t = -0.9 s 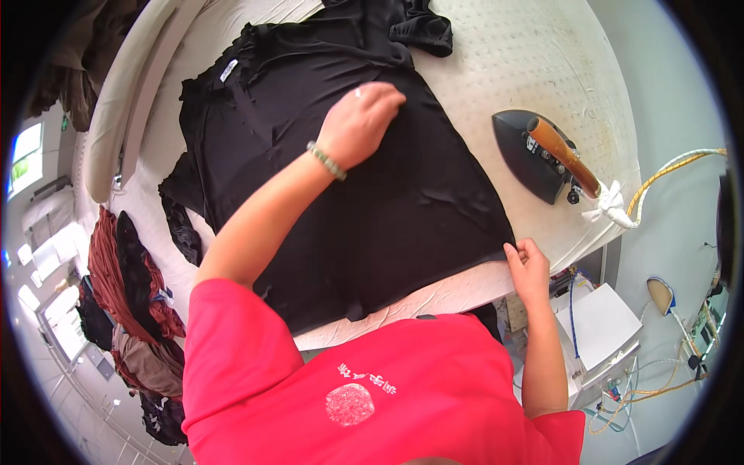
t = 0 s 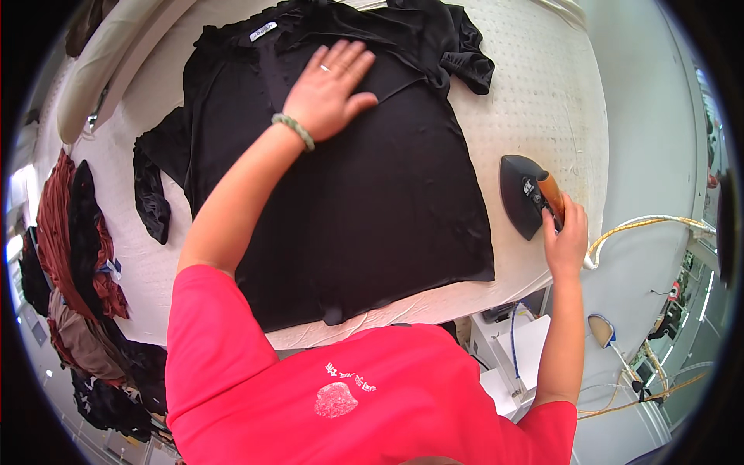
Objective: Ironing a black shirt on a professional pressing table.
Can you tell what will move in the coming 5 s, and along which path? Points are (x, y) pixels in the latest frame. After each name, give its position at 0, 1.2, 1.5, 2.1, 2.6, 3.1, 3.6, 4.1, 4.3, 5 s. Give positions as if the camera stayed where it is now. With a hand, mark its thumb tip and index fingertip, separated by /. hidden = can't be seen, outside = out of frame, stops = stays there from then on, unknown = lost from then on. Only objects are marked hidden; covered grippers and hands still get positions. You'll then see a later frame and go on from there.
black shirt: (343, 169) (336, 171) (336, 171) (333, 182) (320, 172) (314, 181) (335, 181) (332, 155) (337, 175) (337, 197)
steam iron with wooden handle: (532, 195) (359, 230) (520, 217) (536, 214) (536, 214) (536, 214) (536, 214) (536, 214) (536, 214) (531, 205)
left hand: (375, 100)/(374, 56) (277, 66)/(290, 44) (297, 55)/(312, 36) (443, 91)/(445, 90) (417, 73)/(422, 73) (416, 78)/(414, 70) (434, 76)/(429, 68) (457, 184)/(463, 168) (463, 221)/(465, 193) (474, 257)/(466, 215)
right hand: (549, 211)/(564, 191) (357, 235)/(387, 211) (531, 225)/(543, 214) (479, 270)/(481, 270) (480, 269)/(477, 271) (454, 293)/(451, 298) (470, 274)/(470, 281) (477, 271)/(478, 276) (477, 274)/(477, 278) (547, 249)/(556, 241)

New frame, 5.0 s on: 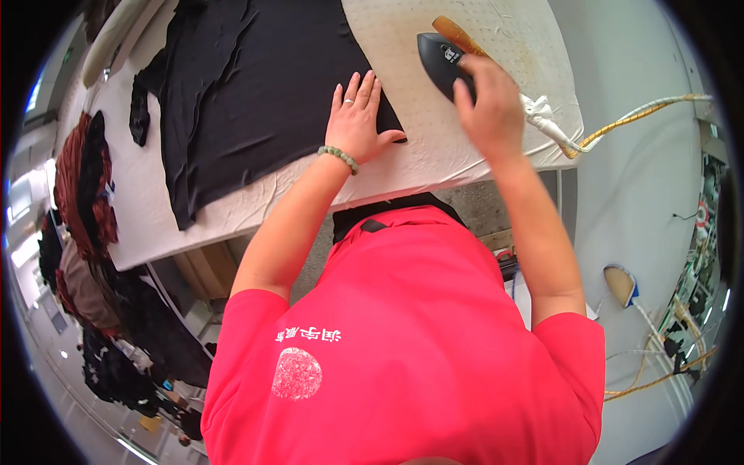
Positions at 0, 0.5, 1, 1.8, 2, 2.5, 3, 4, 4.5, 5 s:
black shirt: (262, 87) (262, 87) (262, 87) (286, 77) (288, 81) (295, 77) (267, 87) stops
steam iron with wooden handle: (453, 64) (434, 105) (413, 117) (402, 100) (390, 75) (362, 18) (445, 36) (325, 14) (409, 26) (454, 29)
left hand: (401, 130)/(374, 79) (408, 133)/(382, 73) (381, 115)/(372, 64) outside outside outside (283, 103)/(283, 97) (371, 142)/(370, 123) (240, 201)/(237, 195) (184, 214)/(170, 217)
right hand: (459, 78)/(470, 70) (435, 98)/(447, 80) (409, 109)/(435, 93) (392, 94)/(424, 81) (380, 65)/(414, 57) outside/(383, 7) (445, 18)/(463, 28) (317, 9)/(337, 4) (410, 19)/(426, 15) (405, 128)/(417, 120)

